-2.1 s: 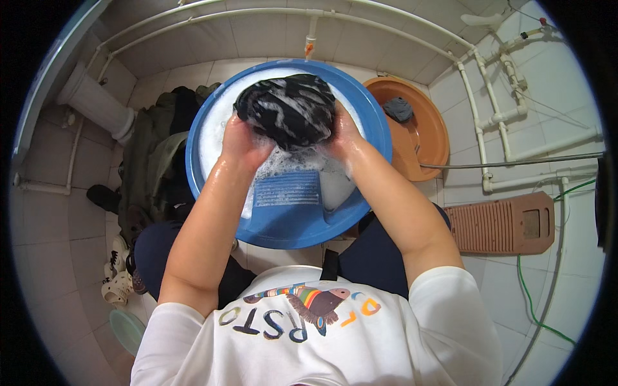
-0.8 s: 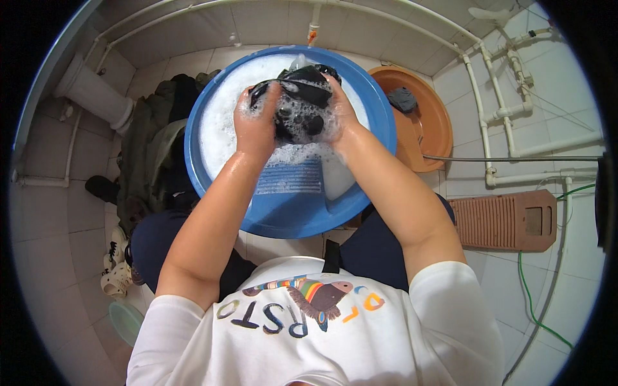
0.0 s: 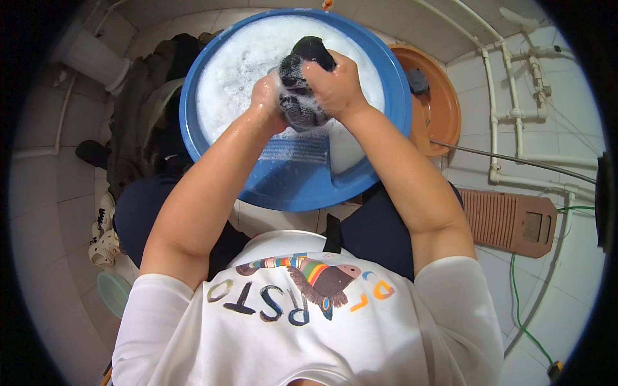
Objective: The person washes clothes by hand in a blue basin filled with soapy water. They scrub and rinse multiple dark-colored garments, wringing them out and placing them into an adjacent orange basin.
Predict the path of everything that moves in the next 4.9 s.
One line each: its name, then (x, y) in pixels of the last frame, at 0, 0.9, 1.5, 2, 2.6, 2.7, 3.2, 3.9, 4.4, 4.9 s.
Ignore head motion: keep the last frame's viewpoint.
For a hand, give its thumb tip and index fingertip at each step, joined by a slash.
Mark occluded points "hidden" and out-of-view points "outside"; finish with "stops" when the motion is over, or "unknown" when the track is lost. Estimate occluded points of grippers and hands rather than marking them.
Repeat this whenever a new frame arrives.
small black garment: (303, 85) (426, 50) (425, 108) stops
large black fleece garment: (169, 154) (169, 154) (169, 154) (169, 154) (175, 141) (173, 140) (171, 141) (182, 136) (114, 150) (122, 153)
left hand: (294, 65)/(304, 70) (292, 55)/(279, 53) (259, 53)/(258, 53) (109, 84)/(115, 83) (174, 149)/(173, 152) (170, 147)/(173, 152) (145, 121)/(148, 117) (200, 138)/(199, 137) (44, 176)/(48, 169) (99, 171)/(92, 172)
right hand: (304, 68)/(305, 72) (458, 65)/(436, 57) (433, 65)/(426, 61) (299, 95)/(297, 91) (282, 114)/(278, 111) (286, 114)/(283, 111) (280, 115)/(278, 116) (292, 116)/(291, 117) (272, 112)/(271, 113) (256, 113)/(255, 115)

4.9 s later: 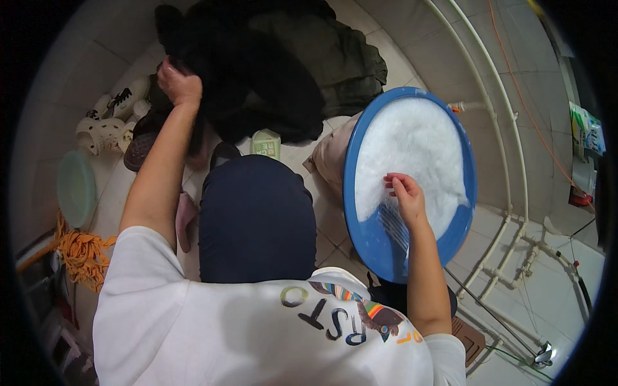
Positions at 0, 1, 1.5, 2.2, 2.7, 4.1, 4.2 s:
thin black garment with white tag: (275, 124) (288, 116) (380, 44) (531, 196) (459, 212) (397, 179) (393, 177)
large black fleece garment: (237, 72) (256, 54) stops
left hand: (188, 59)/(178, 52) (270, 94)/(269, 99) outside unknown
right hand: (395, 180)/(388, 177) (398, 185)/(393, 181) (405, 165)/(397, 158) (574, 166)/(562, 140) (525, 233)/(522, 223) (417, 200)/(425, 185) (413, 201)/(422, 187)

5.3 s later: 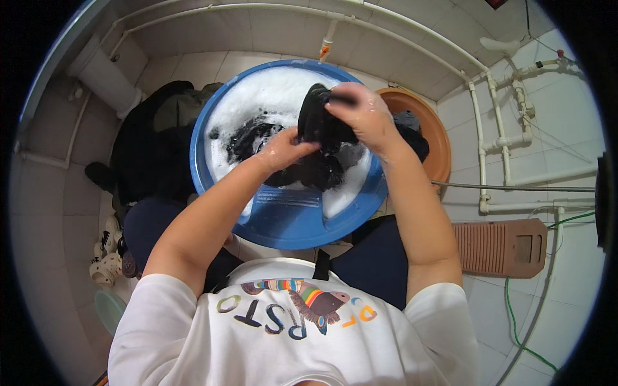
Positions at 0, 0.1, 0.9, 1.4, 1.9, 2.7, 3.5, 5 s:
thin black garment with white tag: (311, 143) (310, 136) (303, 137) (275, 146) (271, 149) (286, 149) (297, 160) (296, 144)
left hand: (317, 147)/(313, 138) (301, 135)/(300, 134) (307, 149)/(301, 126) (260, 119)/(281, 126) (276, 132)/(297, 138) (260, 118)/(282, 120) (294, 128)/(305, 138) (275, 127)/(285, 133)
right hand: (328, 111)/(331, 97) (342, 118)/(345, 98) (339, 153)/(337, 133) (304, 142)/(304, 118) (267, 170)/(272, 162) (305, 137)/(315, 128) (310, 124)/(324, 125) (256, 181)/(252, 159)

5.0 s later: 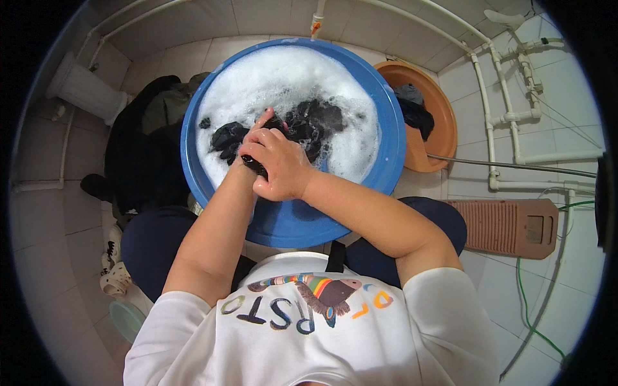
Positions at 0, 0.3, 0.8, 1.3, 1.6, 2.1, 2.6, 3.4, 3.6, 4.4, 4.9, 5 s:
thin black garment with white tag: (295, 130) (278, 140) (291, 144) (295, 130) (288, 147) (296, 138) (294, 132) (305, 145) (297, 140) (301, 158) (297, 137) (294, 142)
left hand: (270, 114)/(281, 119) (286, 124)/(297, 125) (277, 115)/(288, 117) (273, 115)/(291, 121) (286, 120)/(301, 127) (275, 117)/(285, 117) (272, 113)/(290, 116) (286, 118)/(302, 122) (265, 114)/(285, 116) (290, 128)/(302, 129) (270, 115)/(290, 117) (265, 117)/(284, 119)
right hand: (256, 177)/(248, 154) (289, 127)/(295, 130) (326, 130)/(343, 129) (251, 164)/(261, 153) (283, 123)/(292, 131) (330, 122)/(346, 119) (261, 162)/(264, 146) (338, 105)/(343, 116) (324, 133)/(336, 136) (289, 123)/(295, 129) (324, 120)/(339, 120) (318, 141)/(336, 126)

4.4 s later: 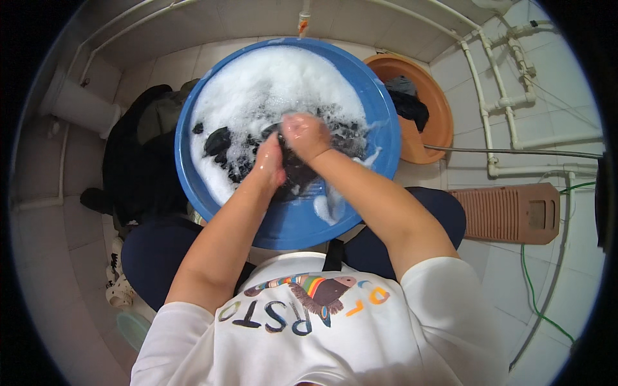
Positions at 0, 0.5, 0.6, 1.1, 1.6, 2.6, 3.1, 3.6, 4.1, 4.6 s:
thin black garment with white tag: (293, 157) (288, 137) (285, 142) (279, 135) (275, 138) (282, 132) (278, 138) (301, 143) (299, 97) (282, 127)
left hand: (280, 128)/(292, 128) (259, 117)/(279, 117) (254, 119)/(274, 119) (259, 120)/(277, 118) (263, 128)/(277, 124) (256, 117)/(274, 115) (270, 126)/(283, 127) (298, 152)/(288, 139) (249, 127)/(255, 122) (256, 118)/(270, 122)
right hand: (278, 123)/(285, 129) (314, 118)/(329, 115) (310, 138)/(328, 122) (249, 175)/(242, 152) (241, 158)/(248, 156) (253, 168)/(247, 158) (255, 147)/(259, 146) (320, 125)/(311, 110) (356, 74)/(354, 70) (324, 133)/(329, 121)

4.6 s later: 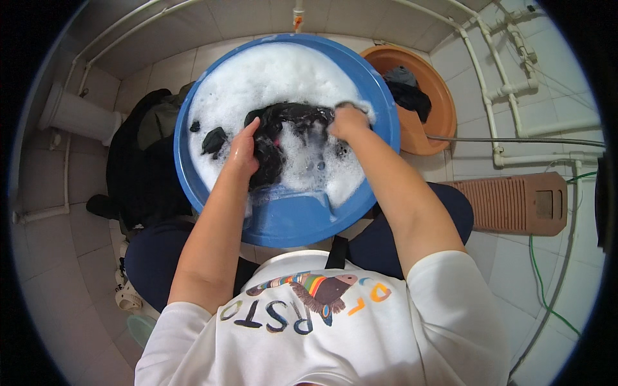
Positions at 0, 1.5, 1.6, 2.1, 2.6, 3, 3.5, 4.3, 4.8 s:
thin black garment with white tag: (282, 125) (278, 140) (276, 144) (274, 133) (286, 133) (286, 126) (283, 137) (289, 143) (291, 149)
left hand: (255, 117)/(269, 120) (250, 115)/(274, 115) (246, 113)/(276, 115) (266, 130)/(281, 129) (256, 122)/(268, 119) (252, 114)/(277, 114) (266, 126)/(283, 123) (255, 117)/(274, 115) (278, 123)/(293, 125)
right hand: (325, 129)/(330, 117) (286, 119)/(296, 107) (255, 145)/(260, 130) (255, 141)/(265, 142) (318, 124)/(332, 121) (248, 157)/(254, 145) (249, 150)/(264, 152) (270, 125)/(279, 116) (277, 118)/(292, 126)

